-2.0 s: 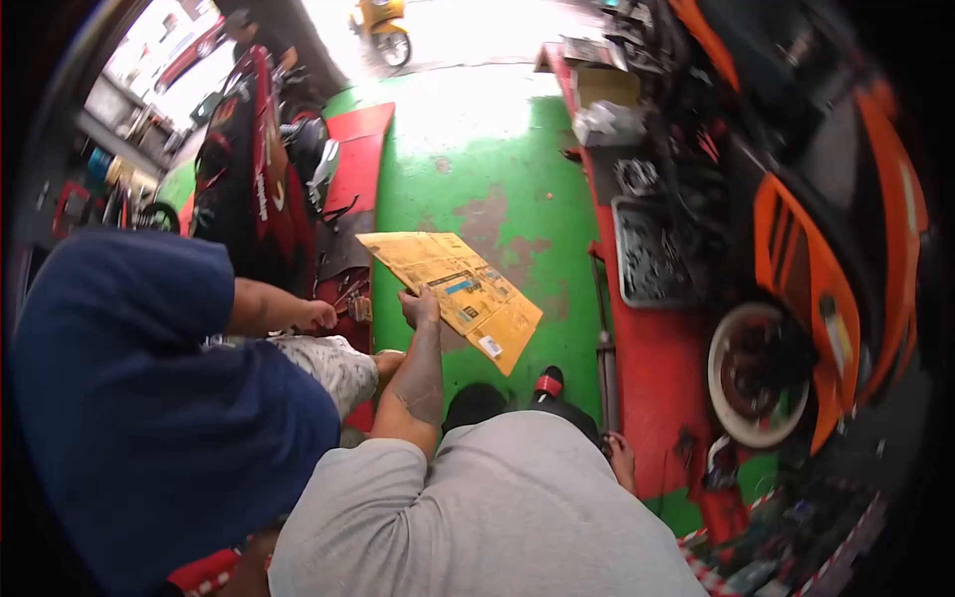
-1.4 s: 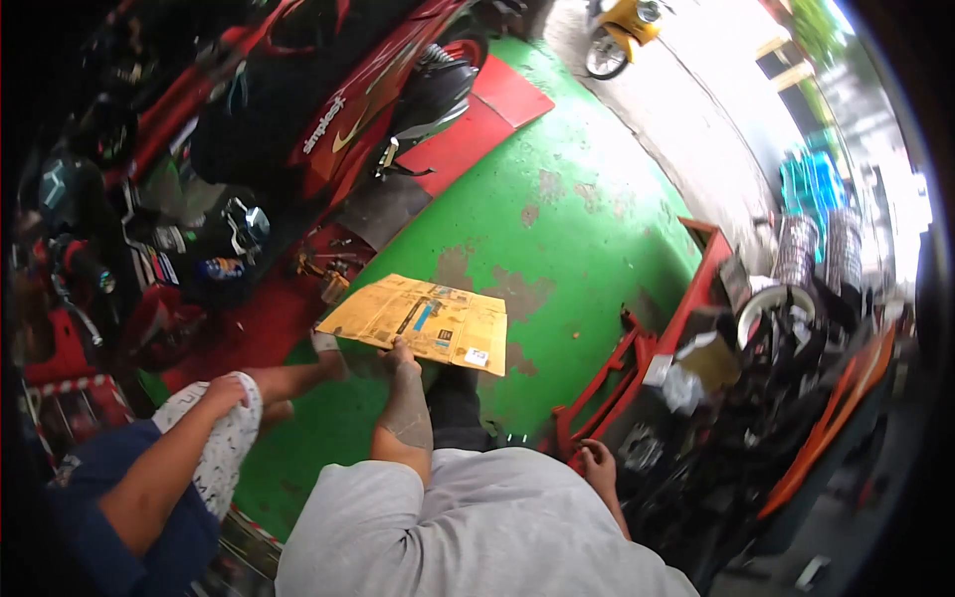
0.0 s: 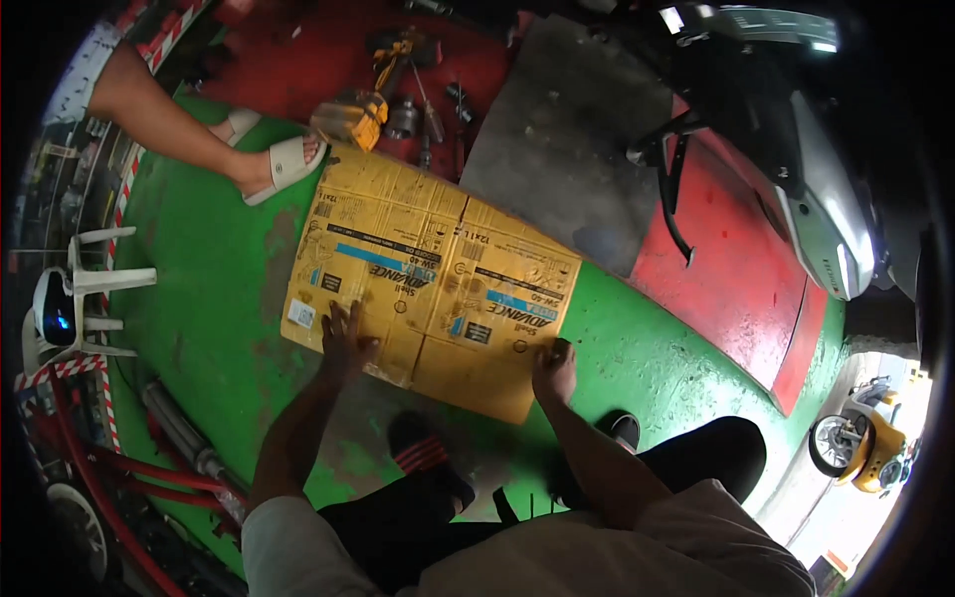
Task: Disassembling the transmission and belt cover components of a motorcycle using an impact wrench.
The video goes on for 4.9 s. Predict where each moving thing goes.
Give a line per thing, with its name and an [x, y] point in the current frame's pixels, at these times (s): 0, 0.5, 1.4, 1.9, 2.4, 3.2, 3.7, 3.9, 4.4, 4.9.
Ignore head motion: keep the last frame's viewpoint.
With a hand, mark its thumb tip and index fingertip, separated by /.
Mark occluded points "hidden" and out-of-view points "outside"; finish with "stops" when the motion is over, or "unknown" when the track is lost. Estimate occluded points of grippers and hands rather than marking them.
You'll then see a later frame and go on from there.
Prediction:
flattened yellow cardboard box: [430, 284] [407, 255] stops
black and orange cordless impact wrench: [379, 87] [379, 87] [395, 51] [282, 97] [325, 276] [398, 280] [592, 217] [601, 211] [624, 217] [610, 229]
long steel socket bit: [425, 151] [425, 151] [425, 151] [425, 151] [419, 117] [636, 234] [646, 90] [646, 86] [664, 91] [662, 94]
left hand: [366, 339]/[349, 302] [398, 251]/[375, 252] [387, 70]/[358, 49] [301, 117]/[266, 102] [364, 256]/[377, 253] [449, 327]/[484, 300] [555, 196]/[569, 126] [565, 186]/[577, 119] [591, 205]/[588, 124] [573, 225]/[564, 140]
right hand: [540, 345]/[554, 339] [479, 316]/[474, 328] [582, 297]/[573, 301] [488, 221]/[492, 208] [418, 141]/[438, 133] [569, 264]/[561, 216] [662, 100]/[623, 83] [667, 93]/[628, 74] [687, 95]/[657, 66] [688, 86]/[673, 62]

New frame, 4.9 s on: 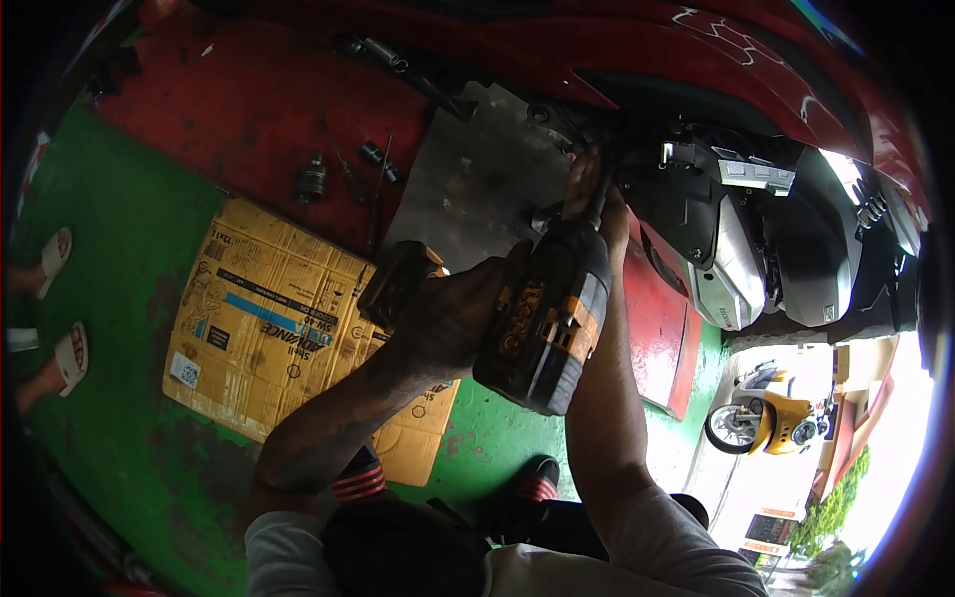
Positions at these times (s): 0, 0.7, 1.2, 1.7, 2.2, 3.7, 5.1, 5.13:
black and orange cordless impact wrench: [543, 316] [526, 364] [530, 374] [579, 339] [577, 333] [370, 402] [608, 361] [606, 361]
long steel socket bit: [601, 194] [586, 269] [594, 279] hidden hidden [424, 266] hidden hidden
left hand: [526, 325]/[525, 247] [491, 330]/[518, 293] [499, 336]/[527, 301] [539, 301]/[564, 268] [540, 302]/[559, 261] [482, 379]/[493, 336] [576, 332]/[601, 302] [576, 332]/[600, 301]
right hand: [612, 177]/[602, 154] [617, 210]/[616, 200] [620, 224]/[620, 219] [637, 219]/[611, 212] [636, 221]/[613, 207] [610, 229]/[596, 220] [648, 258]/[631, 268] [651, 258]/[630, 267]

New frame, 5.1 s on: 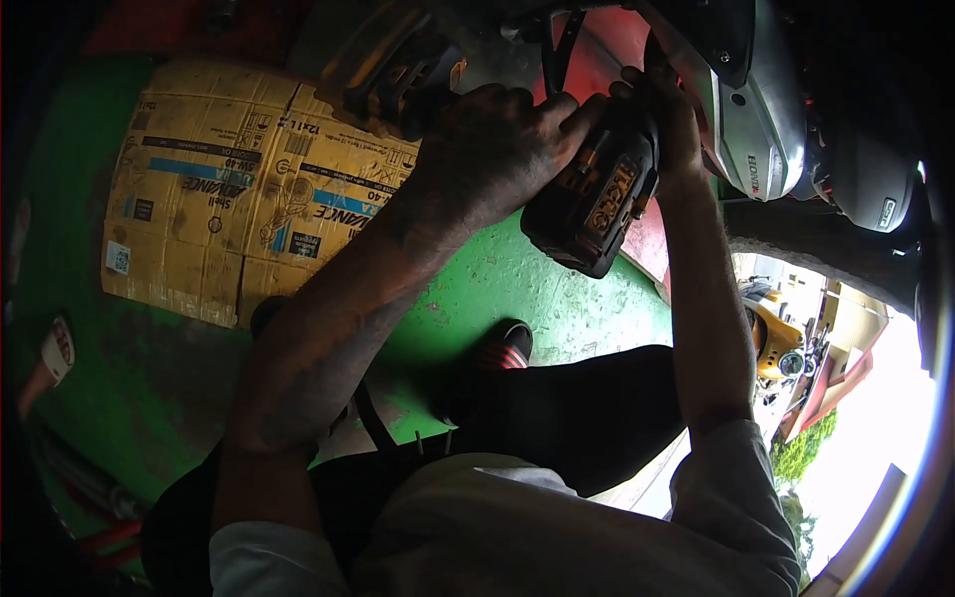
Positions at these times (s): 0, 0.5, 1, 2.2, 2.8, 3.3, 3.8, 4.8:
black and orange cordless impact wrench: [591, 191] [588, 188] [558, 211] [734, 192] [706, 163] [522, 178] [739, 238] [745, 258]
long steel socket bit: hidden hidden [636, 89] [797, 60] [800, 52] [704, 28] [817, 139] [804, 127]
left hand: [547, 141]/[583, 102] [544, 155]/[577, 109] [536, 205]/[556, 153] [712, 201]/[699, 127] [622, 146]/[692, 154] [537, 187]/[546, 176] [719, 213]/[730, 202] [723, 272]/[734, 207]
right hand: [657, 71]/[627, 78] [665, 88]/[624, 77] [653, 69]/[646, 53] [788, 127]/[764, 119] [759, 47]/[759, 54] [772, 41]/[782, 39] [789, 172]/[756, 147] [820, 178]/[782, 144]

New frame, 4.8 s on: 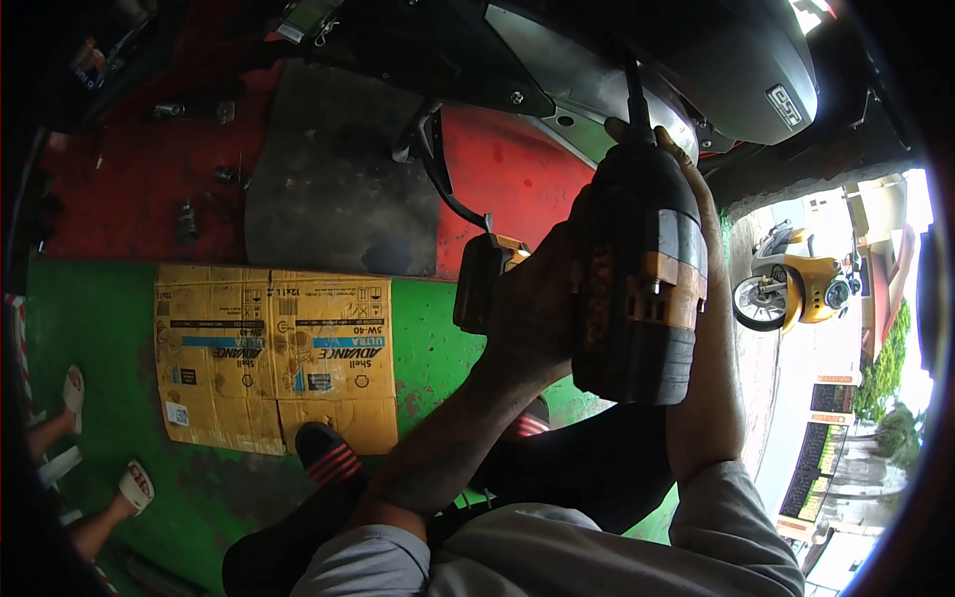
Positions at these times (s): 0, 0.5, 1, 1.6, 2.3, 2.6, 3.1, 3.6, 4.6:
black and orange cordless impact wrench: [634, 276] [643, 284] [589, 352] [634, 327] [601, 289] [600, 285] [558, 339] [532, 343] [584, 325]
long steel socket bit: [636, 96] [636, 107] [634, 145] [680, 183] [663, 152] [660, 147] [613, 176] [590, 192] [636, 203]
left hand: [619, 300]/[595, 236] [624, 301]/[598, 224] [597, 315]/[597, 264] [595, 292]/[610, 280] [583, 283]/[576, 262] [567, 263]/[572, 255] [523, 299]/[571, 307] [484, 324]/[524, 323] [589, 318]/[568, 291]
right hand: [681, 135]/[623, 132] [656, 114]/[660, 122] [628, 93]/[645, 102] [706, 173]/[668, 168] [698, 157]/[663, 151] [701, 156]/[671, 145] [669, 138]/[676, 122] [677, 131]/[685, 130] [657, 225]/[623, 224]

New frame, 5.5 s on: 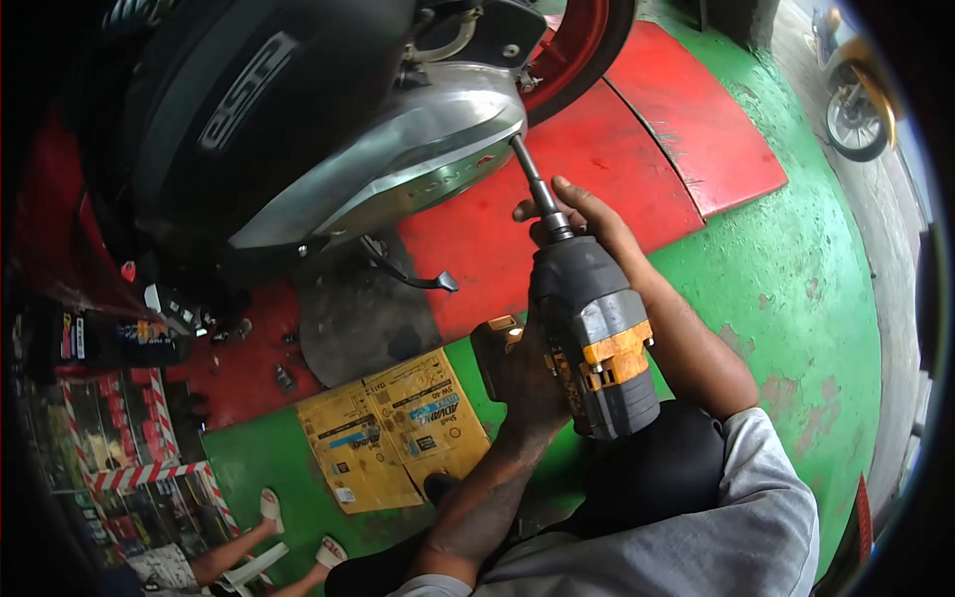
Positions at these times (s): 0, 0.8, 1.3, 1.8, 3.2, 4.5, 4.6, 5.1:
black and orange cordless impact wrench: [592, 336] [491, 407] [427, 387] [466, 362] [562, 310] [584, 303] [590, 295] [500, 405]
long steel socket bit: [536, 179] [405, 268] [380, 246] [411, 222] [494, 200] [517, 187] [521, 177] [420, 270]
left hand: [592, 350]/[540, 300] [465, 388]/[503, 375] [416, 371]/[456, 358] [453, 355]/[486, 336] [515, 335]/[484, 291] [524, 330]/[497, 292] [529, 336]/[498, 297] [495, 397]/[471, 355]
right hand: [561, 179]/[523, 217] [391, 278]/[394, 307] [376, 257]/[379, 284] [391, 250]/[384, 280] [519, 203]/[505, 230] [528, 170]/[517, 181] [525, 159]/[519, 163] [507, 153]/[488, 159]

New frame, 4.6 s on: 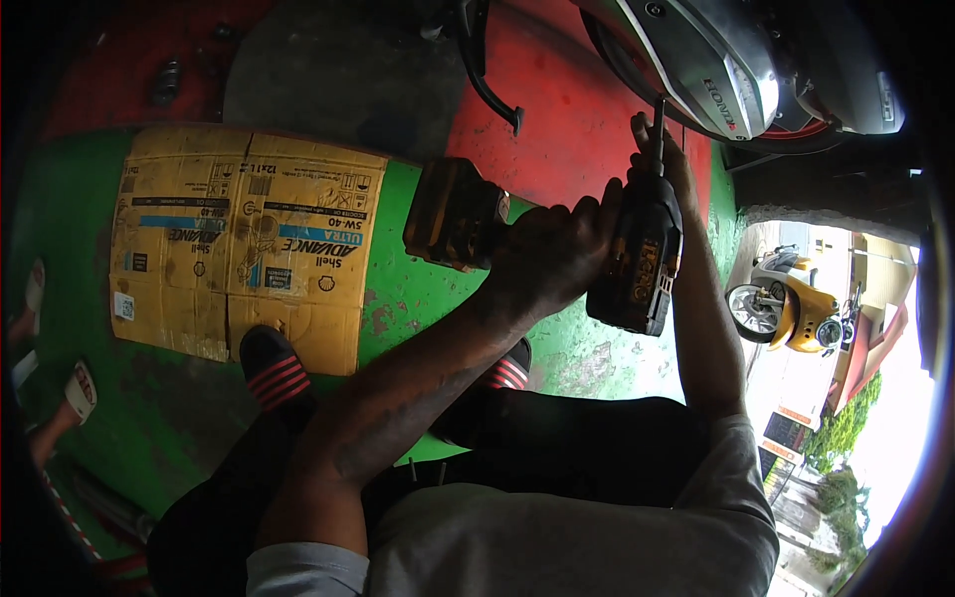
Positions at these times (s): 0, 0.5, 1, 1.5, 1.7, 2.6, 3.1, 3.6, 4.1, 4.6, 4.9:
black and orange cordless impact wrench: [634, 251] [527, 288] [209, 91] outside outside outside [372, 230] [484, 280] stops
long steel socket bit: [657, 134] [560, 95] outside hidden hidden hidden [428, 27] [501, 159] [549, 160] stops
handful of steel bolts: hidden [655, 134] [596, 151] [558, 179] [574, 184] [553, 191] [550, 159] [529, 173] [513, 183] [546, 162] [526, 146]
left hand: [583, 241]/[602, 188] [530, 274]/[517, 212] [388, 129]/[378, 61] [410, 36]/outside [381, 50]/[390, 2] [375, 49]/[375, 31] [382, 283]/[396, 272] [411, 269]/[420, 229] unknown
right hand: [661, 128]/[636, 119] [662, 113]/[649, 100] [588, 100]/[561, 102] [544, 123]/[534, 144] [559, 130]/[552, 154] [540, 154]/[515, 162] [540, 103]/[499, 128] [490, 142]/[481, 178] [508, 137]/[489, 168] [553, 115]/[531, 134] [539, 110]/[517, 117]

